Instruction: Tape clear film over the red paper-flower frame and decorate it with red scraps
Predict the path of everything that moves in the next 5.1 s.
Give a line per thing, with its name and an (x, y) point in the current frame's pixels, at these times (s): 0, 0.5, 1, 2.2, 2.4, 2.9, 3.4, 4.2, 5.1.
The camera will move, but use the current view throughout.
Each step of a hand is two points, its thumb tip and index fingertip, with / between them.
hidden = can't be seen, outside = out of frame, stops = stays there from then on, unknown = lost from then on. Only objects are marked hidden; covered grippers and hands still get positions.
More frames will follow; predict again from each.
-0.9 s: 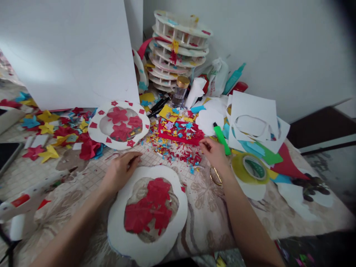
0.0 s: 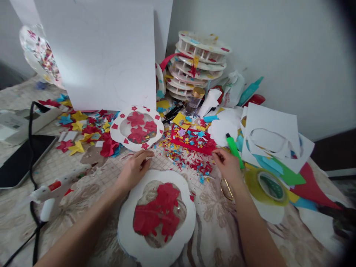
white flower frame with red-decorated rim: (137, 128) (129, 122) (126, 130) (122, 131) stops
left hand: (150, 160)/(155, 157) (146, 159)/(149, 148) (143, 157)/(147, 152) (146, 159)/(150, 154) (148, 160)/(152, 157) (148, 160)/(152, 158) (150, 161)/(153, 159) (150, 161)/(153, 159) (170, 153)/(175, 154)
right hand: (213, 155)/(212, 156) (213, 155)/(212, 155) (213, 156)/(211, 156) (164, 137)/(154, 134) (169, 135)/(164, 134) (192, 140)/(189, 140) (211, 143)/(209, 145) (196, 153)/(189, 149) (194, 159)/(187, 156)

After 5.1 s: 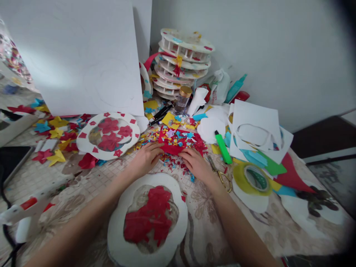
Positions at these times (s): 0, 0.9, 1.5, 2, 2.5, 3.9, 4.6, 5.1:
small red paper scrap: hidden hidden hidden hidden hidden (174, 152) (160, 187) (158, 183)
left hand: (160, 155)/(165, 155) (159, 156)/(166, 153) (157, 157)/(164, 154) (156, 158)/(163, 156) (156, 158)/(162, 157) (150, 162)/(157, 157) (121, 215)/(132, 201) (28, 238)/outside
right hand: (184, 159)/(177, 156) (184, 130)/(177, 133) (179, 123)/(173, 123) (199, 123)/(194, 125) (180, 131)/(177, 132) (178, 155)/(177, 153) (166, 193)/(161, 189) (162, 188)/(159, 184)

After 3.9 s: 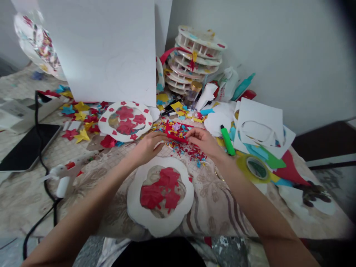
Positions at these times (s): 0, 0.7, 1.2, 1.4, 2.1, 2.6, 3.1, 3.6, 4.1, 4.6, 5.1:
white hot glue gun: (71, 169) (71, 169) (71, 169) (76, 167) (118, 176) (126, 175) (129, 175) (118, 177) (101, 174) (97, 175) (97, 175)
small red paper scrap: (185, 136) (173, 164) (170, 161) (167, 163) (149, 165) (149, 165) (149, 164) (146, 165) (142, 168) stops
left hand: (164, 143)/(170, 141) (142, 180)/(150, 172) (70, 191)/(47, 179) (84, 179)/(76, 180) (116, 186)/(108, 193) (119, 185)/(114, 189) (121, 186)/(117, 188) (113, 189)/(108, 192) (99, 188)/(84, 200) (97, 188)/(81, 200) (96, 189)/(83, 199)
right hand: (189, 139)/(188, 138) (178, 169)/(174, 165) (174, 165)/(171, 163) (171, 166)/(167, 163) (155, 167)/(149, 167) (155, 166)/(149, 167) (155, 166)/(148, 166) (153, 166)/(145, 168) (151, 169)/(142, 172) (151, 170)/(140, 171) (158, 170)/(144, 169)

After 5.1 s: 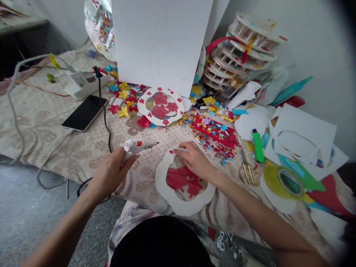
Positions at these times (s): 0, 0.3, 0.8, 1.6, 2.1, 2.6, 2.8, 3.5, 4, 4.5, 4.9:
white hot glue gun: (138, 146) (137, 147) (136, 145) (133, 145) (132, 141) stops
left hand: (135, 158)/(125, 163) (135, 157)/(125, 163) (135, 156)/(126, 161) (133, 155)/(126, 160) (131, 150)/(123, 155) (133, 174)/(129, 160) (159, 173)/(159, 163) (192, 136)/(194, 135) (184, 133)/(185, 134) stops
right hand: (185, 156)/(173, 152) (183, 156)/(173, 154) (185, 157)/(174, 155) (183, 155)/(180, 147) (206, 153)/(198, 152) (210, 154)/(211, 157) (222, 151)/(221, 155) (249, 147)/(243, 156) (245, 150)/(236, 156) (236, 150)/(232, 151) (221, 171)/(219, 172)

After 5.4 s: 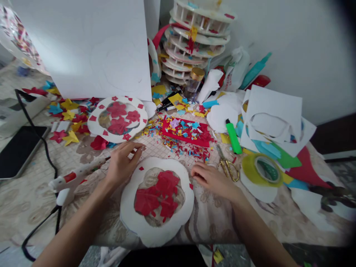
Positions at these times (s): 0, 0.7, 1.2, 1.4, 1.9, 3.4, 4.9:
left hand: (142, 149)/(144, 150) (144, 151)/(147, 151) (145, 151)/(147, 151) (145, 151)/(147, 152) (145, 151)/(147, 152) (163, 155)/(165, 151) (217, 150)/(213, 154)
right hand: (197, 175)/(194, 179) (210, 155)/(212, 158) (211, 153)/(209, 149) (211, 153)/(209, 154) (219, 150)/(213, 154) (238, 147)/(230, 139) (246, 147)/(231, 143)

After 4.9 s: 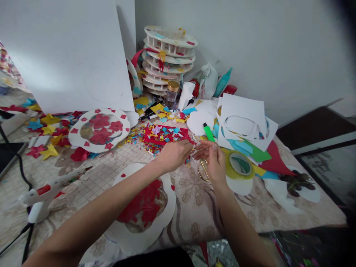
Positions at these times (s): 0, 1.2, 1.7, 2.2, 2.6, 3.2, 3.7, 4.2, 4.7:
left hand: (190, 150)/(189, 155) (187, 147)/(195, 158) (163, 144)/(172, 149) (138, 149)/(137, 154) (138, 154)/(138, 155) (136, 157)/(138, 160) stops
right hand: (211, 145)/(201, 143) (193, 154)/(190, 157) (204, 147)/(204, 145) (201, 147)/(202, 153) (189, 140)/(185, 139) (175, 130)/(171, 131) (178, 128)/(174, 130) (169, 132)/(161, 133) (168, 134)/(161, 136)

